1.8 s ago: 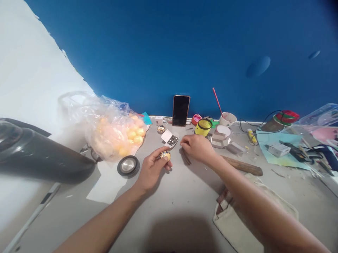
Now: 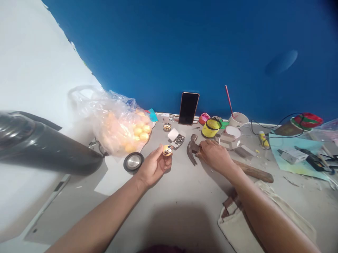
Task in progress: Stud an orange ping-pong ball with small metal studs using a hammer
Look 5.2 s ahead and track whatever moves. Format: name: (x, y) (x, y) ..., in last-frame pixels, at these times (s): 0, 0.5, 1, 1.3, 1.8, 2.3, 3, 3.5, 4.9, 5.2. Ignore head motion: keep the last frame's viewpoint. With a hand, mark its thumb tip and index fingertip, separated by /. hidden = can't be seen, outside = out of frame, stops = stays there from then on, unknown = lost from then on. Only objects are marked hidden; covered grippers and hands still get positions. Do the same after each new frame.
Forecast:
studded orange ping-pong ball: (167, 150) (172, 153) (173, 152) (173, 154) (173, 157) (170, 155) (165, 159) (165, 159) (170, 153) (169, 151)
wooden-handled claw hammer: (228, 162) (205, 156) (218, 153) (218, 153) (214, 158) (215, 153) (232, 162) (226, 163) stops
left hand: (165, 144)/(172, 149) (172, 151)/(176, 147) (173, 152)/(176, 148) (174, 153)/(179, 150) (172, 153)/(176, 150) (169, 149)/(174, 150) (168, 153)/(168, 155) (167, 152)/(168, 154) (173, 154)/(175, 146) (175, 154)/(173, 146)
right hand: (201, 151)/(203, 149) (191, 157)/(190, 152) (195, 154)/(193, 147) (193, 154)/(193, 147) (193, 155)/(191, 149) (192, 155)/(189, 149) (201, 152)/(201, 149) (198, 147)/(200, 148) (181, 138)/(179, 139) (180, 135)/(178, 138)

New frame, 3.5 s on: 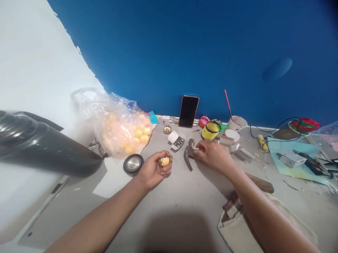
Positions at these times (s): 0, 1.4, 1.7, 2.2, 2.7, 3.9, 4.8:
studded orange ping-pong ball: (164, 161) (169, 156) (168, 153) (168, 152) (172, 154) (175, 160) (174, 161)
left hand: (167, 154)/(167, 156) (173, 156)/(174, 148) (174, 156)/(173, 148) (172, 154)/(171, 144) (175, 157)/(173, 148) (178, 164)/(180, 152) (178, 164)/(180, 155)
right hand: (197, 150)/(198, 151) (180, 141)/(178, 141) (179, 137)/(177, 140) (177, 139)/(178, 143) (183, 156)/(183, 157) (179, 161)/(181, 161) (180, 162)/(181, 163)

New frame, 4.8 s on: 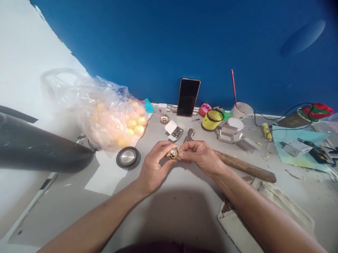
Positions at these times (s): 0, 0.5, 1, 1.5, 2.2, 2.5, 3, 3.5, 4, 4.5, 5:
studded orange ping-pong ball: (172, 154) (172, 154) (172, 155) (174, 156) (168, 157) (169, 156) (163, 149) (161, 144) (166, 147) (167, 149) (167, 149)
wooden-handled claw hammer: (226, 159) (226, 159) (226, 159) (226, 159) (226, 159) (226, 159) (226, 159) (226, 160) (206, 146) (206, 151) (206, 149)
left hand: (176, 157)/(179, 148) (177, 158)/(178, 148) (177, 159)/(177, 151) (180, 162)/(179, 149) (170, 154)/(175, 150) (172, 150)/(174, 149) (169, 149)/(167, 145) (168, 148)/(166, 138) (173, 153)/(171, 142) (173, 156)/(171, 147) (174, 155)/(172, 145)
right hand: (178, 155)/(179, 156) (177, 156)/(179, 156) (176, 157)/(178, 158) (177, 156)/(183, 157) (178, 154)/(182, 155) (182, 151)/(184, 152) (189, 135)/(188, 139) (202, 152)/(204, 148) (193, 152)/(195, 149) stops

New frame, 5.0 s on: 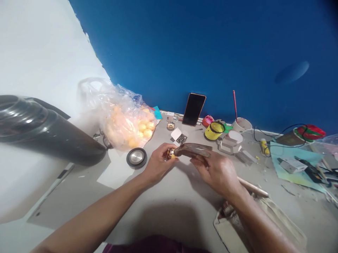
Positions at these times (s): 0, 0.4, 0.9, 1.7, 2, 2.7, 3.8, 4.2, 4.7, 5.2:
studded orange ping-pong ball: (172, 153) (174, 155) (175, 155) (173, 160) (174, 158) (179, 157) (182, 160) (182, 159) (182, 160) (171, 151)
wooden-handled claw hammer: (208, 155) (211, 155) (213, 152) (231, 163) (229, 161) stops
left hand: (178, 159)/(177, 150) (178, 160)/(178, 151) (181, 164)/(182, 151) (174, 159)/(180, 157) (174, 155)/(181, 155) (178, 154)/(181, 147) (182, 159)/(182, 148) (181, 157)/(182, 147) (181, 157)/(183, 148) (171, 145)/(177, 146)
right hand: (197, 159)/(197, 156) (199, 156)/(203, 156) (199, 158)/(199, 156) (204, 149)/(208, 149) (202, 151)/(205, 150) (182, 165)/(185, 152) (180, 163)/(177, 155) (181, 163)/(176, 154) (182, 162)/(176, 154) (189, 139)/(189, 142)

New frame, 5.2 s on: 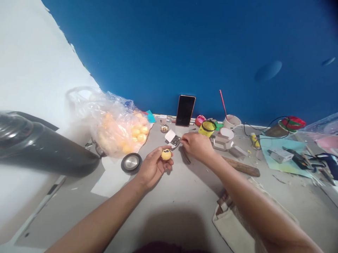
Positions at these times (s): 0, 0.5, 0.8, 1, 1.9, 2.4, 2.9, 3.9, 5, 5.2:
left hand: (165, 148)/(171, 149) (168, 152)/(168, 142) (168, 151)/(169, 144) (168, 151)/(170, 144) (166, 151)/(169, 145) (166, 151)/(168, 145) (166, 150)/(168, 145) (172, 158)/(169, 145) stops
right hand: (184, 141)/(183, 144) (176, 140)/(177, 142) (176, 140)/(177, 142) (177, 141)/(178, 141) (176, 143)/(177, 141) (176, 141)/(177, 140) (176, 137)/(176, 141) (175, 153)/(176, 153) (173, 156)/(175, 157) (172, 156)/(174, 156)

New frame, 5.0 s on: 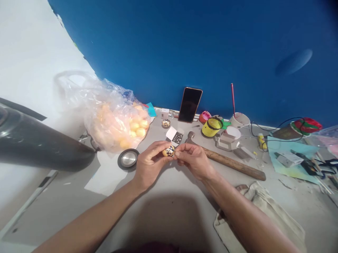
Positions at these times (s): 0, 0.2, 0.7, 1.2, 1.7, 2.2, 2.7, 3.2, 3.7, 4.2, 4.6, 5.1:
wooden-handled claw hammer: (219, 158) (219, 158) (219, 158) (219, 158) (225, 162) (226, 161) (202, 157) (206, 157) (207, 161) (206, 161) (210, 162) (216, 156)
left hand: (174, 157)/(173, 147) (174, 157)/(171, 148) (177, 159)/(173, 147) (168, 149)/(172, 146) (167, 148)/(171, 144) (167, 148)/(170, 142) (172, 156)/(172, 142) (171, 157)/(172, 144) (172, 157)/(174, 145) (172, 157)/(173, 145) (172, 156)/(172, 143) (174, 159)/(173, 142)
right hand: (175, 154)/(176, 155) (174, 154)/(175, 155) (175, 154)/(179, 157) (190, 149)/(195, 149) (195, 150)/(198, 148) (196, 145)/(198, 147) (187, 154)/(182, 148) (187, 155)/(181, 148) (187, 155)/(181, 149) (188, 156)/(181, 149) (190, 156)/(184, 148) (192, 153)/(184, 146)

